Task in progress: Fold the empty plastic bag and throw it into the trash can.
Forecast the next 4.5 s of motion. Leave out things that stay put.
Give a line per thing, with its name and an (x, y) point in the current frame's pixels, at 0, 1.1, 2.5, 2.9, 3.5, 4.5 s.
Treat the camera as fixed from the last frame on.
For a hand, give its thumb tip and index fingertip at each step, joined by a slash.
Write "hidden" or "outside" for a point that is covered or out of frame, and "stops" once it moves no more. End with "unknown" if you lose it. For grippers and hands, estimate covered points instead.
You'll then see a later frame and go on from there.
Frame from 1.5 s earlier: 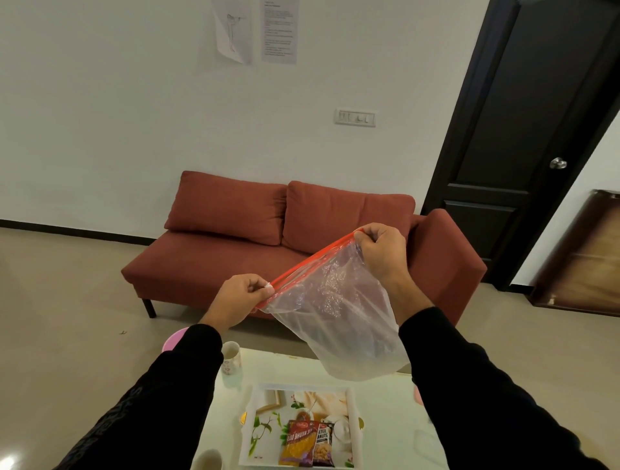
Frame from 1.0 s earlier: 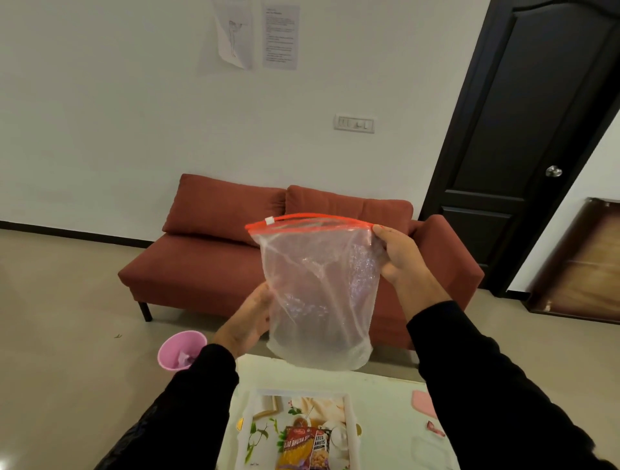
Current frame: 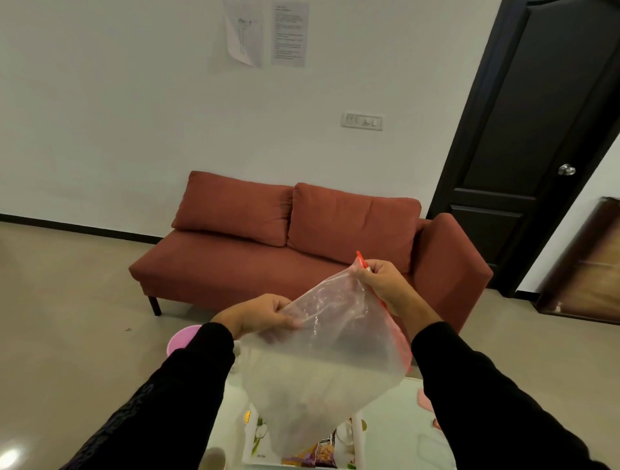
clear plastic bag with red zipper: (325, 357) (340, 306) (326, 308) (307, 308) (321, 307) (311, 302)
left hand: (307, 326)/(300, 323) (280, 308)/(277, 307) (307, 284)/(315, 280) (281, 284)/(286, 286) (286, 305)/(266, 264) (265, 279)/(265, 272)
right hand: (347, 268)/(352, 282) (378, 223)/(383, 240) (392, 268)/(380, 295) (345, 288)/(336, 293) (355, 282)/(378, 248) (350, 298)/(342, 276)

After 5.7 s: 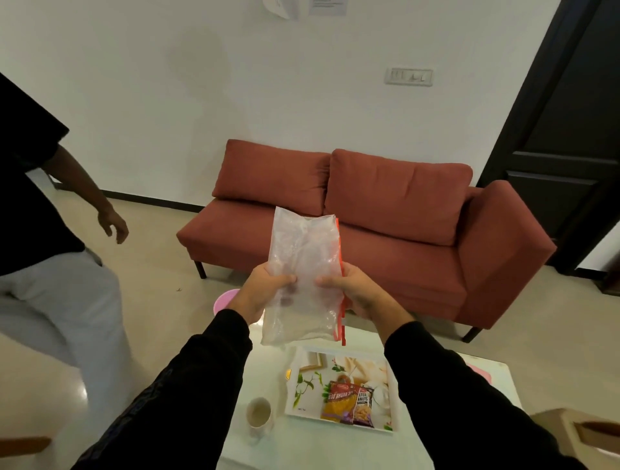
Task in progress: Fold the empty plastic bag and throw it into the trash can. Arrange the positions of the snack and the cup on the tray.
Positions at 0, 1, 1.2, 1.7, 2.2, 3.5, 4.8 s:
clear plastic bag with red zipper: (305, 278) (207, 265) (204, 270) (214, 271) (203, 271) (233, 303) (235, 306)
left hand: (297, 278)/(298, 271) (174, 261)/(180, 259) (172, 257)/(180, 249) (192, 254)/(201, 232) (190, 258)/(195, 257) (218, 295)/(223, 292) (191, 356)/(203, 347)
right hand: (313, 282)/(310, 271) (216, 249)/(213, 237) (231, 235)/(215, 253) (225, 236)/(217, 262) (199, 252)/(203, 257) (235, 301)/(242, 303) (217, 373)/(223, 381)

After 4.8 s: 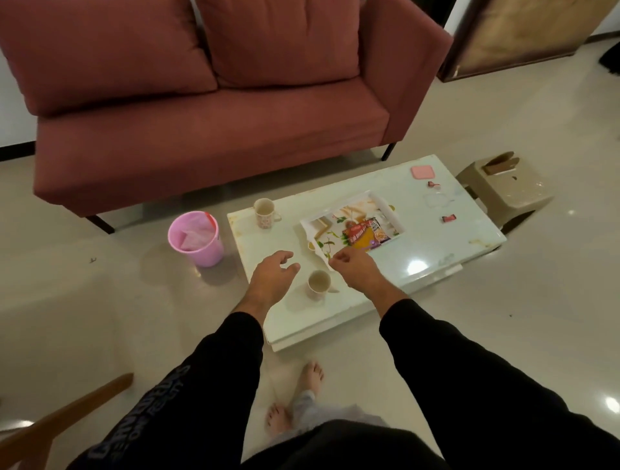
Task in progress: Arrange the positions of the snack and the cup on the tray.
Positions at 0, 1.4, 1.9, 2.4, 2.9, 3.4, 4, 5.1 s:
red and yellow snack packet: (360, 235) (360, 235) (361, 238) (343, 230) (330, 229) (326, 230) stops
black salted peanuts packet: (378, 230) (378, 230) (378, 230) (378, 230) (378, 230) (378, 230) (377, 228) (343, 249)
left hand: (296, 264)/(290, 253) (362, 228)/(357, 228) (354, 238)/(348, 240) (337, 232)/(337, 231) (322, 220)/(320, 215) (329, 223)/(325, 216) (343, 227)/(342, 225) (337, 242)/(340, 231)
right hand: (330, 260)/(335, 263) (389, 233)/(388, 230) (368, 233)/(371, 230) (348, 225)/(347, 223) (338, 231)/(337, 234) (329, 236)/(325, 240) (355, 224)/(355, 226) (346, 246)/(346, 247)

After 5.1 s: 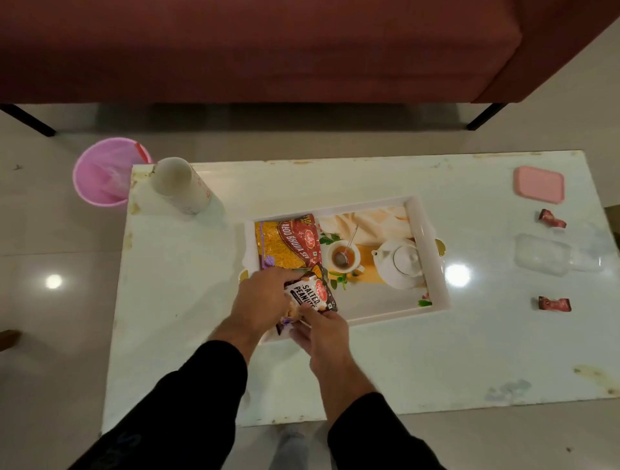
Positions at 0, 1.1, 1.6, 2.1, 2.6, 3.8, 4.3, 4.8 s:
black salted peanuts packet: (305, 299) (297, 297) (291, 298) stops
white mug with red flowers: hidden hidden hidden (206, 382) (209, 380) (343, 223) stops
left hand: (284, 295)/(305, 270) (262, 289)/(277, 271) (229, 376)/(232, 357) (179, 388)/(168, 371) (187, 393)/(188, 365) (331, 231)/(335, 227) (280, 210)/(284, 222) (142, 196)/(144, 199)
right hand: (300, 309)/(299, 310) (307, 315)/(306, 323) (268, 362)/(272, 371) (214, 365)/(236, 353) (224, 377)/(231, 371) (363, 218)/(354, 213) (349, 188)/(352, 180) (207, 188)/(216, 182)

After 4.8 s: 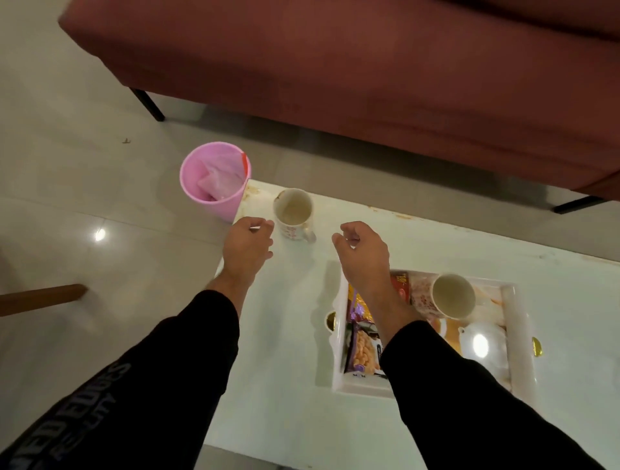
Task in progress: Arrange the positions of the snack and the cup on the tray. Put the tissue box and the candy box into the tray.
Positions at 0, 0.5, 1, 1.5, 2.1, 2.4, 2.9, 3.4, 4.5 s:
white mug with red flowers: (294, 213) (295, 209) (313, 233) (422, 334) (456, 365) stops
left hand: (270, 221)/(267, 222) (282, 214)/(277, 204) (294, 243)/(290, 225) (405, 339)/(396, 328) (443, 379)/(449, 387) (440, 376)/(443, 382) (511, 400)/(489, 381) outside unknown
right hand: (335, 233)/(340, 227) (299, 211)/(311, 205) (323, 247)/(328, 231) (452, 342)/(438, 313) (486, 365)/(474, 350) (478, 365)/(467, 352) (547, 397)/(532, 376) outside unknown

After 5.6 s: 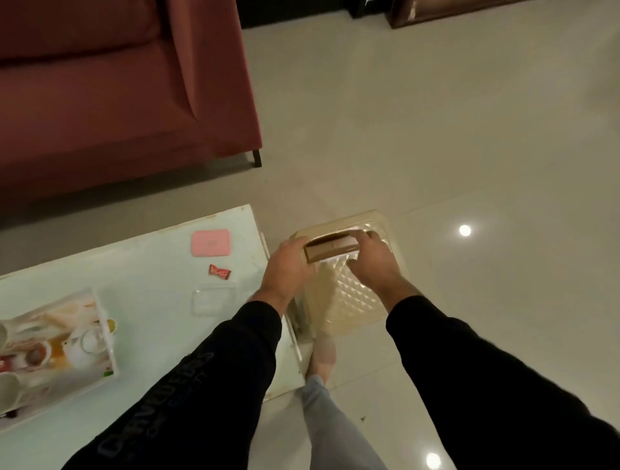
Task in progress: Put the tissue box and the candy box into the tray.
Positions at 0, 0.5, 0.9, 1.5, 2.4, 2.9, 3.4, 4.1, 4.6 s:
brown wooden tissue holder: (331, 246) (332, 248) (311, 245) (129, 316) (66, 344) (48, 354) (43, 358) hidden hidden
folded white tissues: (336, 258) (336, 258) (336, 258) (336, 258) (336, 258) (336, 258) (336, 258) (339, 243) (339, 246)
left hand: (316, 266)/(307, 236) (322, 257)/(319, 233) (298, 261)/(289, 239) (118, 349)/(102, 338) (72, 358)/(63, 355) (66, 364)/(56, 363) (140, 325)/(134, 312) (325, 244)/(320, 232) (327, 246)/(326, 242)
right hand: (353, 260)/(352, 232) (352, 246)/(343, 231) (322, 249)/(318, 220) (90, 334)/(109, 299) (74, 348)/(73, 318) (71, 346)/(71, 319) (158, 315)/(160, 298) (360, 256)/(360, 247) (355, 253)/(360, 243)

